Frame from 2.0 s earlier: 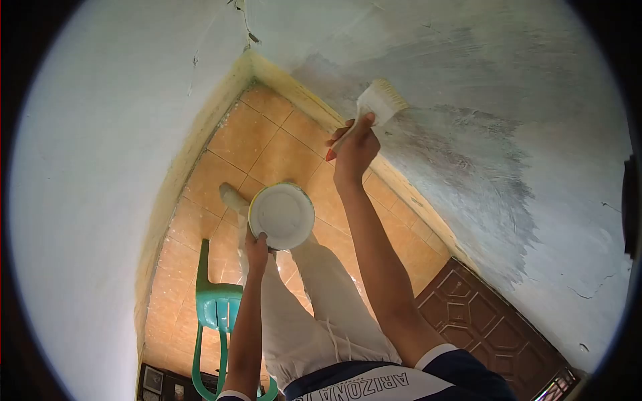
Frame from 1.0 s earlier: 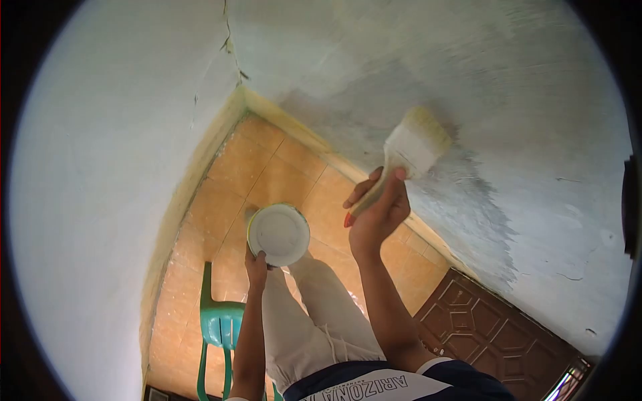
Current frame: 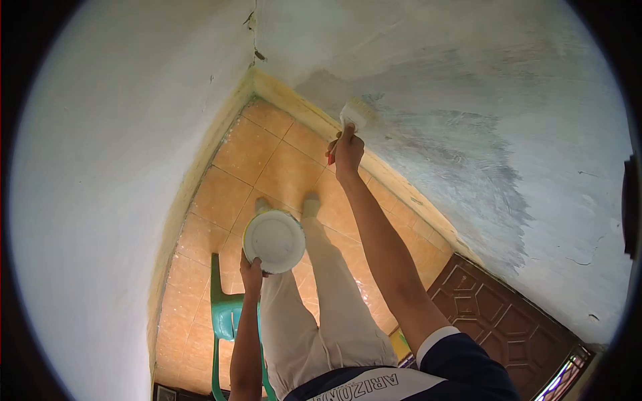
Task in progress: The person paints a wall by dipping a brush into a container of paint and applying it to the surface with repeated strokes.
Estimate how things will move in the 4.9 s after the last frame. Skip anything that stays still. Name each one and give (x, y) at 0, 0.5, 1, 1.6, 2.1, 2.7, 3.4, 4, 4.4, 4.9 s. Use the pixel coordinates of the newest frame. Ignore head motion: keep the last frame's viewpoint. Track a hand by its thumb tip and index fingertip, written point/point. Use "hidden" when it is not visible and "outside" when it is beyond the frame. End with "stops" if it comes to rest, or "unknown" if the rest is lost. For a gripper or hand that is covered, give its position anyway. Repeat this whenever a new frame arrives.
wide paintbrush with red-tipped handle: (350, 120) (380, 122) (368, 138) (351, 127) (373, 122) (379, 120) (378, 121) (348, 118) (361, 116) (364, 119)
left hand: (258, 260)/(250, 244) (258, 251)/(252, 235) (262, 250)/(254, 232) (258, 251)/(252, 234) (266, 252)/(258, 234) (263, 254)/(254, 235) (261, 251)/(253, 233) stops
right hand: (353, 120)/(335, 137) (379, 126)/(354, 138) (352, 144)/(355, 149) (341, 134)/(344, 141) (370, 130)/(349, 143) (383, 126)/(356, 139) (380, 127)/(353, 143) (351, 121)/(329, 135) (363, 119)/(338, 135) (365, 122)/(341, 135)

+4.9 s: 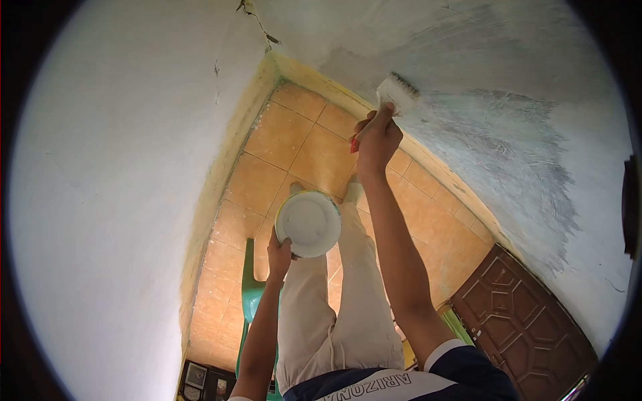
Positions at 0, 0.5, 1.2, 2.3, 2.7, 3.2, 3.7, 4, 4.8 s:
wide paintbrush with red-tipped handle: (390, 100) (379, 103) (368, 101) (390, 106) (356, 106) (376, 103) (360, 103) (377, 104) (376, 106)
round white paint container: (308, 224) (311, 222) (311, 223) (321, 210) (325, 212) (324, 217) (320, 216) (323, 213) (315, 220)
left hand: (287, 241)/(281, 221) (290, 238)/(284, 218) (292, 241)/(285, 222) (306, 229)/(299, 213) (313, 233)/(304, 220) (316, 238)/(306, 226) (309, 236)/(300, 224) (310, 234)/(300, 219) (303, 241)/(295, 228)
right hand: (391, 104)/(365, 120) (377, 106)/(357, 124) (369, 104)/(351, 121) (388, 108)/(364, 125) (358, 104)/(344, 120) (375, 106)/(355, 117) (366, 103)/(347, 117) (381, 106)/(359, 121) (376, 107)/(360, 120)

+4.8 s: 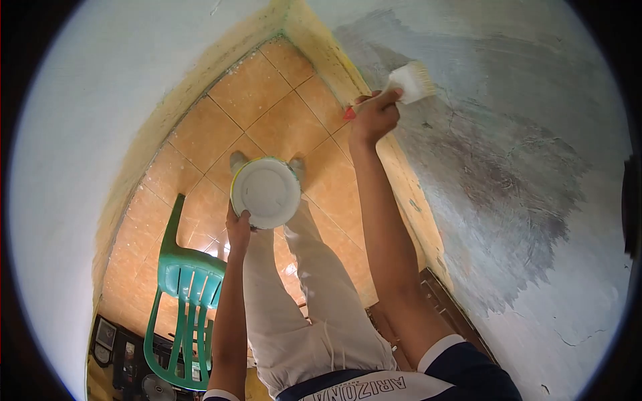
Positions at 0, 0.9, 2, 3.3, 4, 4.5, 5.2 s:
wide paintbrush with red-tipped handle: (399, 87) (372, 86) (413, 84) (406, 82) (387, 79) (367, 84) (369, 81)
round white paint container: (266, 192) (277, 192) (279, 192) (276, 191) (276, 191) (281, 181) (284, 183)
left hand: (246, 214)/(240, 195) (256, 212)/(250, 193) (260, 212)/(253, 192) (255, 211)/(248, 190) (257, 211)/(249, 191) (261, 202)/(256, 186) (264, 204)/(257, 184)
right hand: (402, 87)/(372, 94) (381, 85)/(352, 95) (412, 88)/(378, 90) (416, 89)/(378, 89) (394, 83)/(363, 91) (373, 84)/(349, 96) (371, 81)/(345, 90)

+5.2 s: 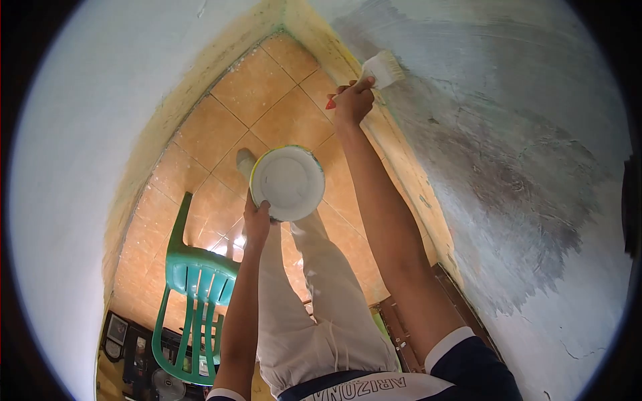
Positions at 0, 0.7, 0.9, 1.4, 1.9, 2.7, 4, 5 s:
wide paintbrush with red-tipped handle: (371, 75) (380, 78) (374, 92) (567, 209) hidden (486, 115) (385, 87) (386, 88)
round white paint container: (287, 182) (282, 187) (280, 192) (261, 221) (255, 220) (254, 204) (257, 189) (282, 191)
left hand: (267, 203)/(260, 184) (262, 208)/(255, 189) (260, 214)/(253, 192) (229, 242)/(224, 208) (224, 239)/(222, 206) (221, 219)/(223, 187) (233, 204)/(230, 183) (263, 211)/(258, 193)
right hand: (373, 75)/(347, 85) (384, 81)/(357, 91) (377, 96)/(351, 107) (562, 231)/(525, 219) unknown

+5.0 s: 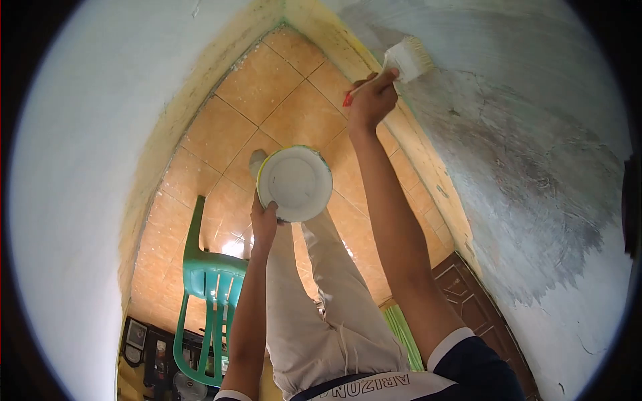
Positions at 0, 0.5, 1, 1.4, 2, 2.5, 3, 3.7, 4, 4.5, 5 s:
wide paintbrush with red-tipped handle: (396, 66) (395, 68) (378, 68) (389, 64) (394, 66) (394, 66) (366, 64) (369, 70) (399, 65) (380, 64) (373, 64)
left hand: (274, 205)/(268, 187) (272, 206)/(265, 188) (275, 207)/(268, 187) (272, 208)/(263, 186) (268, 206)/(263, 187) (269, 199)/(262, 177) (266, 196)/(260, 174) (263, 196)/(257, 174) (262, 195)/(256, 173) (264, 203)/(258, 181) (267, 196)/(260, 175)
right hand: (397, 69)/(364, 81) (397, 71)/(364, 84) (382, 69)/(355, 79) (390, 65)/(362, 78) (396, 68)/(361, 81) (395, 71)/(361, 81) (374, 65)/(342, 81) (372, 67)/(349, 83) (398, 69)/(360, 83) (382, 66)/(355, 78) (375, 64)/(351, 79)

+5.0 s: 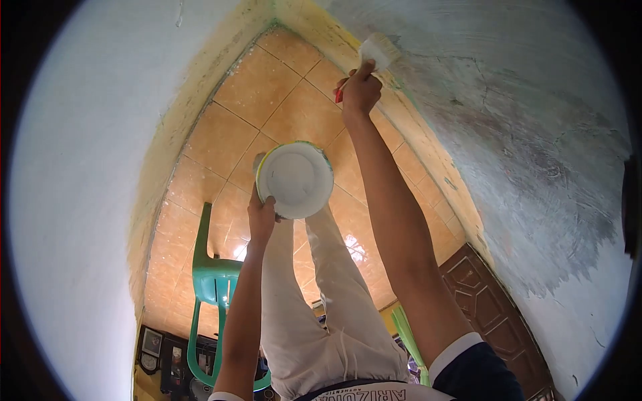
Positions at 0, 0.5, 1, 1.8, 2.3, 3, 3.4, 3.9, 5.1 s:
wide paintbrush with red-tipped handle: (371, 57) (403, 60) (392, 58) (400, 58) (379, 59) (372, 60) (407, 70) (471, 110) (467, 66)
round white paint container: (294, 179) (299, 179) (296, 182) (297, 176) (298, 174) (298, 180) (301, 185) (318, 210) (280, 217)
left hand: (273, 199)/(265, 178) (274, 198)/(267, 176) (274, 201)/(266, 178) (273, 195)/(265, 173) (273, 194)/(266, 172) (276, 201)/(266, 178) (280, 206)/(269, 183) (295, 236)/(283, 210) (257, 243)/(251, 219)
right hand: (373, 57)/(350, 74) (407, 64)/(370, 81) (397, 62)/(362, 78) (398, 62)/(361, 79) (383, 61)/(355, 75) (374, 59)/(351, 75) (407, 74)/(376, 90) (472, 129)/(429, 140) (467, 74)/(414, 99)

